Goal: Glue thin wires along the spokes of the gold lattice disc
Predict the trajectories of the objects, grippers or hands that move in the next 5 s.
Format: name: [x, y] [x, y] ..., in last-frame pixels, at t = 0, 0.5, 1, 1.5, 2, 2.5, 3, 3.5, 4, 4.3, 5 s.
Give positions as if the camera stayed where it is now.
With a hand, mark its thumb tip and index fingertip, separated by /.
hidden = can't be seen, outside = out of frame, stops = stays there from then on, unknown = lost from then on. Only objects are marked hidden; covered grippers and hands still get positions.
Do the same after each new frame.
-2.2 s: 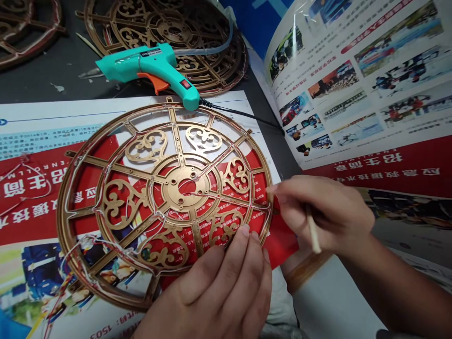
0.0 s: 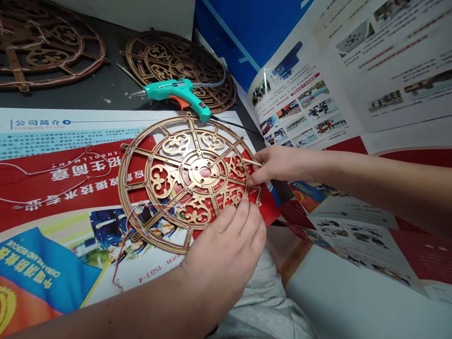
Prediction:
wooden stick: [252, 163] [257, 164] [280, 215] [268, 175] [253, 125] [243, 146] [237, 138] [265, 123] [262, 128] [248, 134] [246, 146]
left hand: [255, 252]/[262, 218] [257, 246]/[262, 220] [274, 268]/[267, 247] [274, 258]/[268, 244] [263, 242]/[263, 228] [258, 243]/[262, 227] [260, 252]/[266, 227] [261, 261]/[268, 234] [263, 259]/[269, 235] [264, 257]/[269, 235] [263, 254]/[269, 230]
right hand: [244, 185]/[255, 177] [245, 181]/[259, 175] [260, 206]/[255, 201] unknown

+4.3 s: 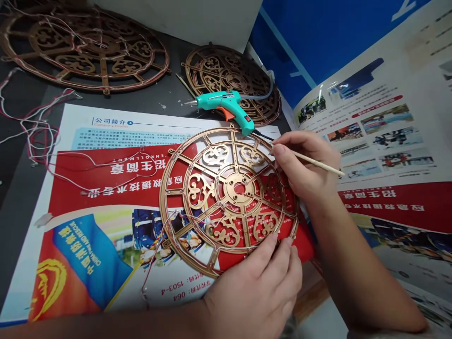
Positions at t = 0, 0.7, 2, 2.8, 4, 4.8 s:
gold lattice disc: [236, 190] [237, 189] [243, 221] [243, 221] [240, 191] [239, 192]
wooden stick: [300, 156] [292, 168] [118, 200] [100, 191] stops
thin red and white wire: [164, 232] [164, 232] [164, 232] [165, 270] [290, 206] [250, 216]
left hand: [295, 304]/[301, 275] [295, 300]/[302, 269] outside/[271, 332] outside [227, 213]/[229, 218] [227, 214]/[231, 221]
right hand: [274, 148]/[273, 145] [264, 163]/[264, 161] [131, 173]/[113, 175] [166, 319]/[177, 321] unknown

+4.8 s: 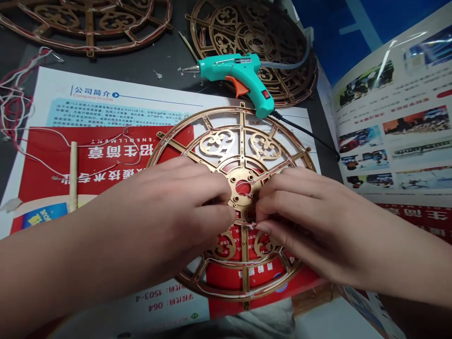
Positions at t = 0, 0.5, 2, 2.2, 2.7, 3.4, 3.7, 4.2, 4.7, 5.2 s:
left hand: [220, 221]/[227, 227] [225, 225]/[226, 230] [218, 215]/[217, 214] [218, 214]/[218, 214] [220, 222]/[226, 224] [218, 219]/[208, 231] [220, 217]/[212, 232] [215, 222]/[215, 236] [221, 226]/[208, 239] [222, 232]/[219, 236]
right hand: [264, 223]/[260, 226] [261, 224]/[260, 229] [269, 227]/[263, 230] [266, 228]/[264, 235] [267, 229]/[265, 234] [267, 224]/[261, 231] [267, 222]/[264, 229] [266, 223]/[259, 230] [266, 227]/[263, 237] [259, 221]/[266, 234]

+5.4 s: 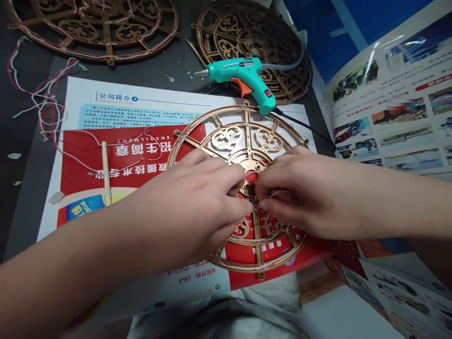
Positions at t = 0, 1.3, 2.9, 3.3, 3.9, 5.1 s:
left hand: [237, 215]/[238, 218] [238, 219]/[242, 214] [232, 227]/[237, 216] [230, 227]/[231, 220] [228, 226]/[226, 225] [231, 226]/[235, 220]
right hand: [268, 203]/[275, 212] [270, 200]/[281, 206] [274, 215]/[266, 209] [273, 217]/[264, 210] [267, 221]/[259, 214] [270, 223]/[263, 214]

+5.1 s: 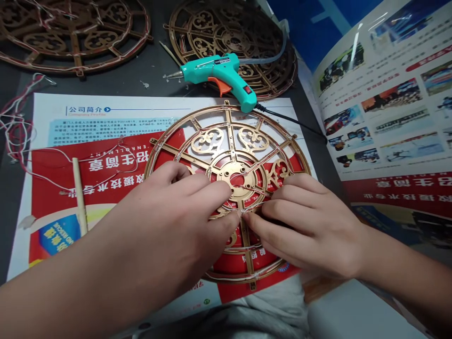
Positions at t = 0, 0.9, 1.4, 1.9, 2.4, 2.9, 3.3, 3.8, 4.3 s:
left hand: [216, 236]/[222, 228] [215, 233]/[218, 229] [217, 235]/[210, 235] [228, 227]/[215, 237] [227, 226]/[224, 232] [229, 226]/[216, 238] [227, 226]/[216, 238] [221, 228]/[218, 232] [218, 237]/[221, 229]

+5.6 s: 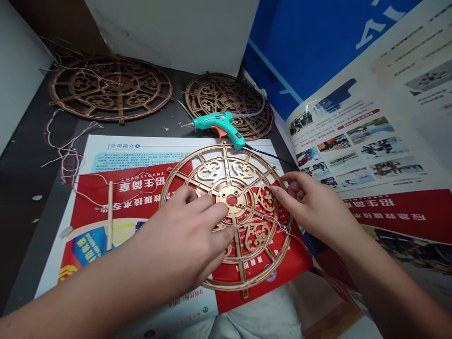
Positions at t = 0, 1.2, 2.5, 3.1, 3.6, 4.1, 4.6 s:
teal hot glue gun: [220, 124] [258, 81] [267, 120] [303, 119] [278, 139] [253, 147] [243, 150]
thin red and white wire: [272, 221] [267, 221] [271, 220] [268, 222] [265, 219] [263, 218] [262, 216]
right hand: [269, 187]/[279, 184] [263, 92]/[254, 111] [271, 139]/[259, 137] [270, 144]/[275, 141] [253, 153]/[255, 147] [240, 161]/[243, 156] [237, 160]/[237, 161]

